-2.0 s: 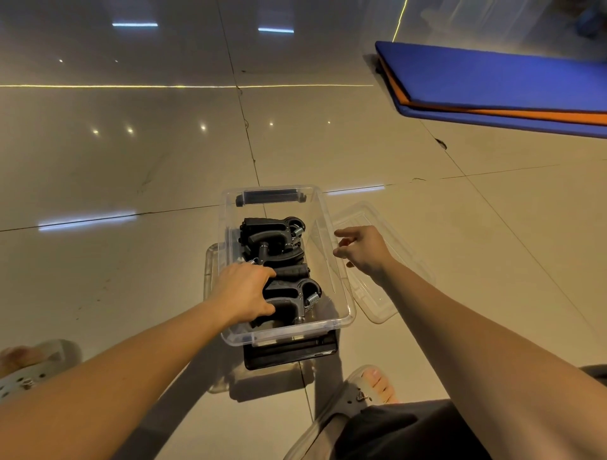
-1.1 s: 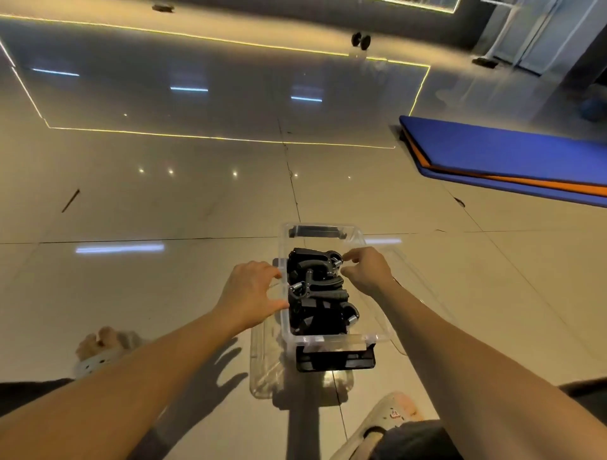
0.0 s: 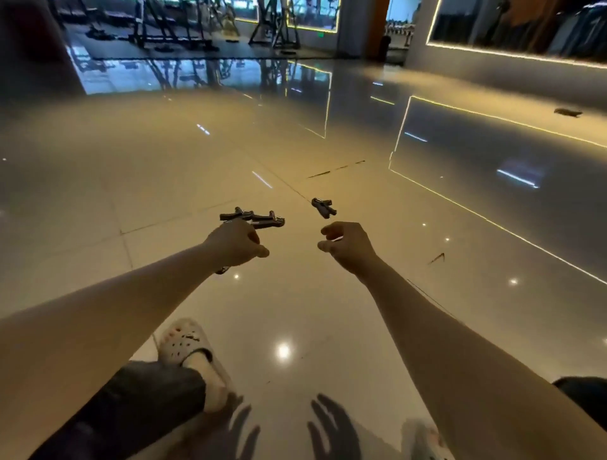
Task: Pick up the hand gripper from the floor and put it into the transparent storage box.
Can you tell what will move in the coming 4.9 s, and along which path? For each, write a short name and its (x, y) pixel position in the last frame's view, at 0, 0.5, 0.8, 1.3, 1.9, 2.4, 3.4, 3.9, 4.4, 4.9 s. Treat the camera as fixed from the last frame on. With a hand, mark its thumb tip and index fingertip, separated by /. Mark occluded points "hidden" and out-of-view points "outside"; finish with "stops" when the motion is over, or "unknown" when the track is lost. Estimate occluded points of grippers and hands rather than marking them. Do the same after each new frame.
black hand gripper: (222, 269) (222, 269) (222, 269) (232, 259) (232, 257) (245, 236) (421, 258) outside outside outside
black hand gripper: (267, 221) (267, 221) (267, 221) (266, 219) (268, 232) (280, 216) (536, 233) outside outside outside
left hand: (267, 253)/(258, 250) (227, 239)/(208, 230) (235, 240)/(214, 236) (244, 244)/(225, 241) (243, 241)/(224, 235) (258, 224)/(240, 215) (465, 259)/(438, 210) outside outside outside
right hand: (320, 245)/(323, 235) (258, 221)/(263, 217) (261, 218)/(265, 212) (252, 226)/(254, 212) (249, 234)/(258, 225) (263, 217)/(275, 207) (499, 245)/(531, 238) outside outside outside

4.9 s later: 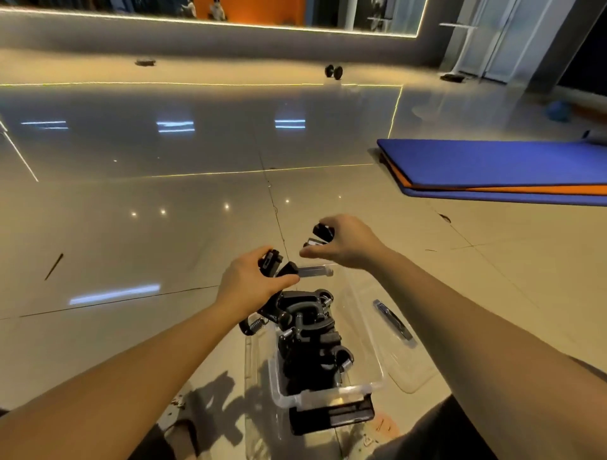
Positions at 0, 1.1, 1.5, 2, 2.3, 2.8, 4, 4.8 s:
black hand gripper: (269, 292) (311, 242) (302, 228) (303, 216) (301, 218) (308, 234) (314, 286) (312, 289)
black hand gripper: (324, 238) (344, 247) (333, 242) (333, 246) (328, 252) (334, 264) (356, 277) (349, 272)
left hand: (300, 275)/(275, 247) (319, 252)/(305, 228) (300, 236)/(287, 213) (296, 226)/(281, 204) (293, 226)/(278, 207) (296, 252)/(293, 235) (307, 298)/(298, 278) (303, 298)/(284, 283)
right hand: (296, 251)/(313, 233) (329, 255)/(340, 241) (318, 252)/(326, 232) (319, 258)/(320, 225) (315, 265)/(313, 227) (323, 280)/(315, 239) (342, 295)/(345, 255) (336, 290)/(335, 250)

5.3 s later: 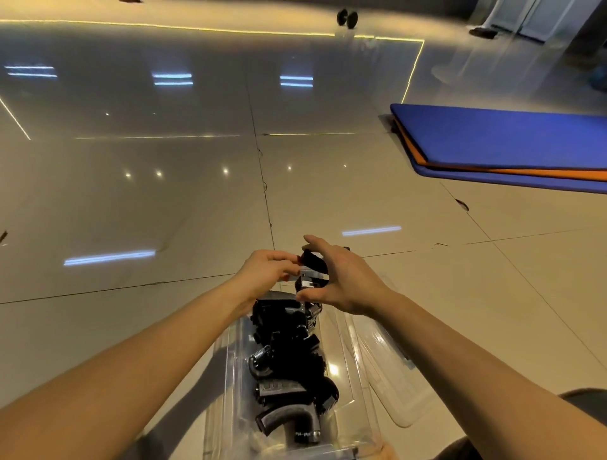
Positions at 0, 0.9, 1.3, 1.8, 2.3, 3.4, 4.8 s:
black hand gripper: (315, 269) (318, 250) (307, 255) (304, 262) (299, 308) (283, 352) (284, 355)
left hand: (298, 266)/(303, 260) (312, 274)/(310, 258) (303, 269)/(306, 252) (301, 280)/(289, 235) (285, 330)/(274, 302) (257, 345)/(255, 310) (247, 351)/(238, 331)
right hand: (296, 294)/(303, 230) (310, 259)/(326, 215) (323, 271)/(327, 239) (321, 285)/(329, 252) (326, 330)/(318, 285) (316, 367)/(302, 325) (332, 337)/(324, 318)

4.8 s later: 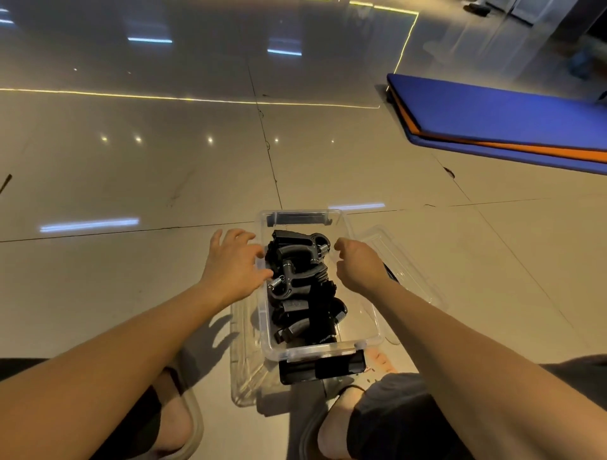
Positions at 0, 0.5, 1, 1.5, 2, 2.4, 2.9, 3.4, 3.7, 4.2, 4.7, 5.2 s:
black hand gripper: hidden hidden outside outside outside outside outside outside outside hidden outside (221, 285)
black hand gripper: hidden outside outside outside outside outside outside outside outside outside (102, 170) (345, 243)
left hand: (276, 269)/(265, 256) (103, 240)/(102, 237) outside unknown
right hand: (346, 261)/(337, 248) (179, 208)/(176, 198) outside outside outside outside outside outside outside outside (37, 265)/(41, 161) (346, 300)/(358, 253)

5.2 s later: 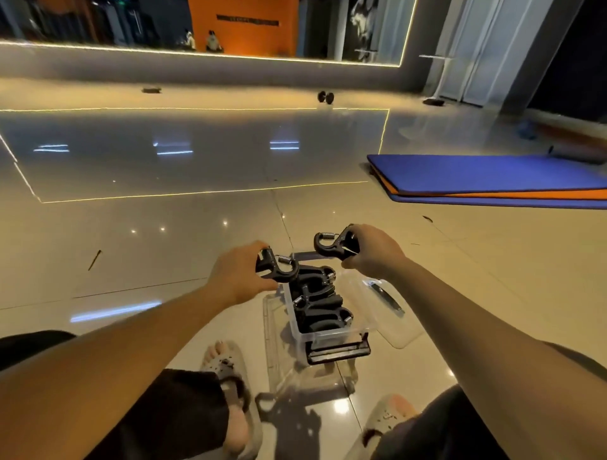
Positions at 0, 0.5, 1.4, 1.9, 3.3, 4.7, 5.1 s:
black hand gripper: (274, 267) (308, 263) (329, 275) (332, 291) (339, 315) (330, 319) (330, 319)
black hand gripper: (339, 245) (348, 245) (350, 246) (353, 245) (350, 250) (313, 294) (313, 297)
left hand: (281, 284)/(270, 246) (313, 274)/(304, 249) (334, 286)/(322, 272) (333, 288)/(332, 292) (339, 319)/(339, 297) (303, 290)/(294, 263) (295, 278)/(282, 266)
right hand: (340, 265)/(343, 242) (350, 258)/(353, 242) (353, 255)/(355, 243) (355, 254)/(357, 242) (354, 258)/(355, 247) (323, 298)/(315, 281) (317, 292)/(313, 284)

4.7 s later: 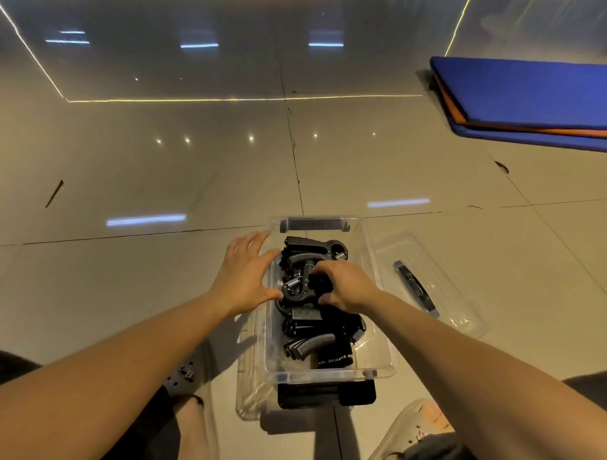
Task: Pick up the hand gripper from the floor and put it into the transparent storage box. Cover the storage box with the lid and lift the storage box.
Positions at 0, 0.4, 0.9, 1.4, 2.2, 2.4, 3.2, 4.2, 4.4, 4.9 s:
clear lid with black handle: (416, 289) (416, 289) (416, 289) (417, 288) (466, 231) (428, 219) (319, 296) (322, 290) (323, 291) (332, 294)
left hand: (288, 291)/(280, 244) (278, 269)/(263, 244) (281, 254)/(262, 232) (286, 256)/(263, 229) (287, 255)/(263, 230) (278, 247)/(262, 234) (267, 293)/(266, 304) (295, 327)/(281, 335) (294, 331)/(261, 357) (329, 362)/(316, 377)
right hand: (318, 301)/(312, 270) (308, 295)/(306, 278) (397, 282)/(406, 274) (407, 288)/(422, 284) (454, 221)/(468, 225) (414, 204)/(431, 212) (308, 276)/(324, 278) (306, 225)/(317, 219) (312, 223)/(314, 214) (324, 228)/(327, 221)

